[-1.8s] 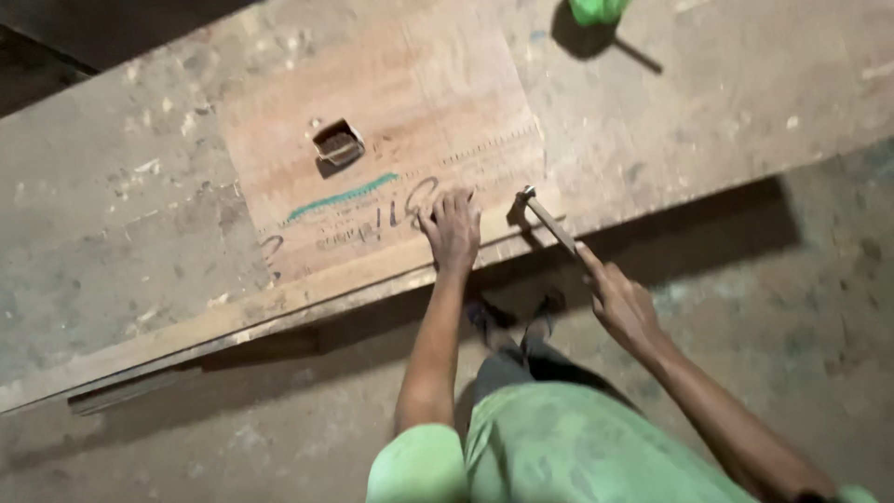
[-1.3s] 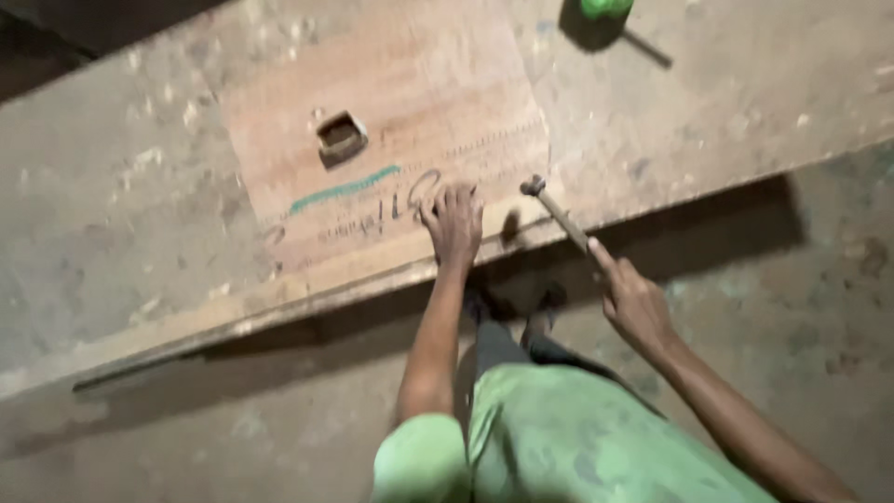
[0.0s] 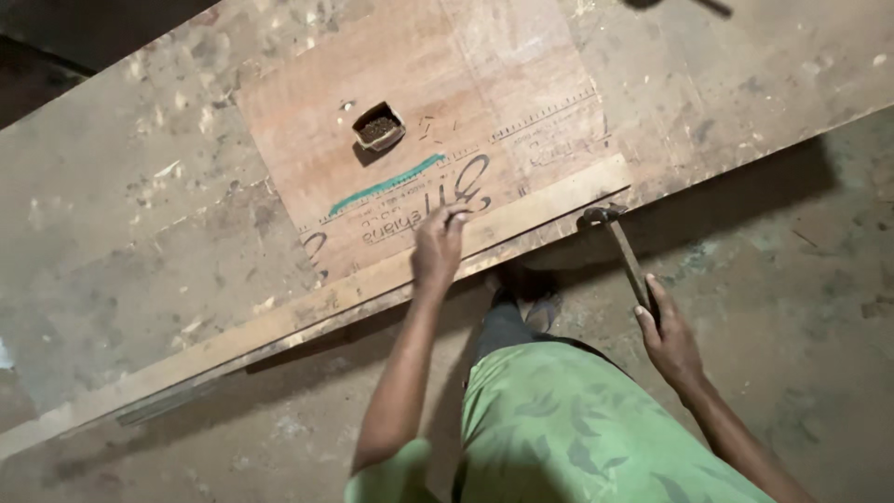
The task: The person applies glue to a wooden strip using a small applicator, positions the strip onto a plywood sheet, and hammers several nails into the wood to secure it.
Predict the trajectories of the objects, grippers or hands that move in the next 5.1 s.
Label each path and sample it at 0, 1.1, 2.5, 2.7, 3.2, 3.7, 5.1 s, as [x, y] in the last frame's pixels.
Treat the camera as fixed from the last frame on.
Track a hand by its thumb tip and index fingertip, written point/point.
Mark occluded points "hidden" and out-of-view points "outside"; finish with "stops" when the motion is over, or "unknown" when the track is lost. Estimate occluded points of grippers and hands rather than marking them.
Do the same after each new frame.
wooden-handled hammer: [629, 261] [623, 267] [553, 247] [609, 254] [611, 253] [555, 240] [556, 267]
small nail: [451, 218] [494, 209] [497, 207] hidden hidden hidden hidden
left hand: [458, 216]/[461, 210] [506, 212]/[503, 208] [478, 209]/[460, 188] [476, 210]/[459, 187] [474, 209]/[457, 188] [469, 209]/[455, 188] [391, 233]/[391, 227]
right hand: [639, 309]/[652, 277] [635, 318]/[646, 283] [598, 292]/[587, 254] [618, 294]/[618, 274] [609, 296]/[608, 266] [597, 291]/[583, 254] [573, 315]/[581, 280]

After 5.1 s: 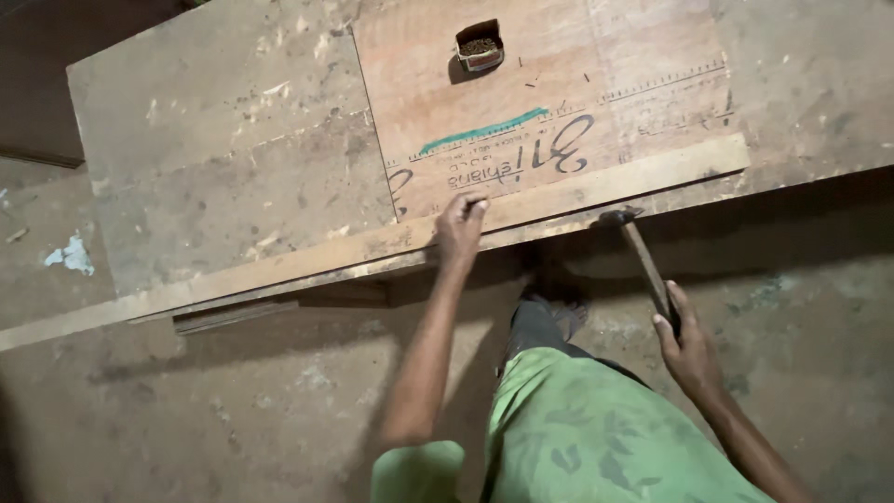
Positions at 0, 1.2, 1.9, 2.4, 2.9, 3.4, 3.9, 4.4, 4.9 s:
wooden-handled hammer: [647, 265] [556, 231] [639, 273] [564, 246] [613, 255] [601, 254] [580, 276] [550, 264] [503, 231]
small nail: hidden hidden hidden hidden hidden [495, 108] [419, 206] [446, 209] [453, 210]
left hand: [484, 201]/[484, 195] [483, 199]/[469, 178] [482, 202]/[470, 180] [479, 202]/[469, 183] [524, 107]/[528, 99] [489, 122]/[491, 116] [427, 205]/[429, 194] [456, 211]/[454, 206] [454, 215]/[451, 202]
right hand: [657, 317]/[672, 283] [603, 297]/[584, 247] [612, 294]/[601, 270] [601, 300]/[584, 258] [623, 314]/[631, 276] [600, 303]/[617, 271] [581, 328]/[599, 293] [556, 320]/[571, 279] [539, 301]/[522, 252]

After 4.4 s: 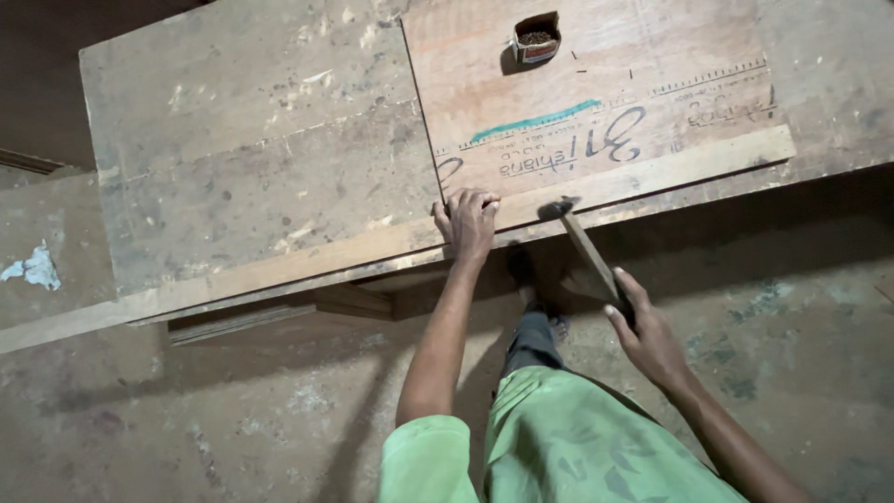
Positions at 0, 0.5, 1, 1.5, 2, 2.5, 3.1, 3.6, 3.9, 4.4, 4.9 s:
wooden-handled hammer: [594, 258] [553, 223] [576, 224] [644, 259] [541, 221] [476, 198] [314, 136] stops
left hand: [497, 205]/[495, 201] [492, 211]/[489, 198] [417, 211]/[402, 198] [418, 209]/[403, 198] [415, 205]/[402, 195] [418, 213]/[409, 207] [410, 218]/[405, 207] [546, 106]/[547, 93] [556, 109]/[564, 103] [547, 68]/[543, 53] [524, 77]/[515, 44]
right hand: [609, 310]/[621, 270] [596, 290]/[584, 239] [596, 281]/[589, 255] [594, 284]/[588, 275] [584, 281]/[570, 243] [500, 234]/[485, 196] [443, 165]/[439, 149] [612, 88]/[619, 85] [622, 89]/[629, 90] [606, 110]/[604, 102] [580, 59]/[573, 55]

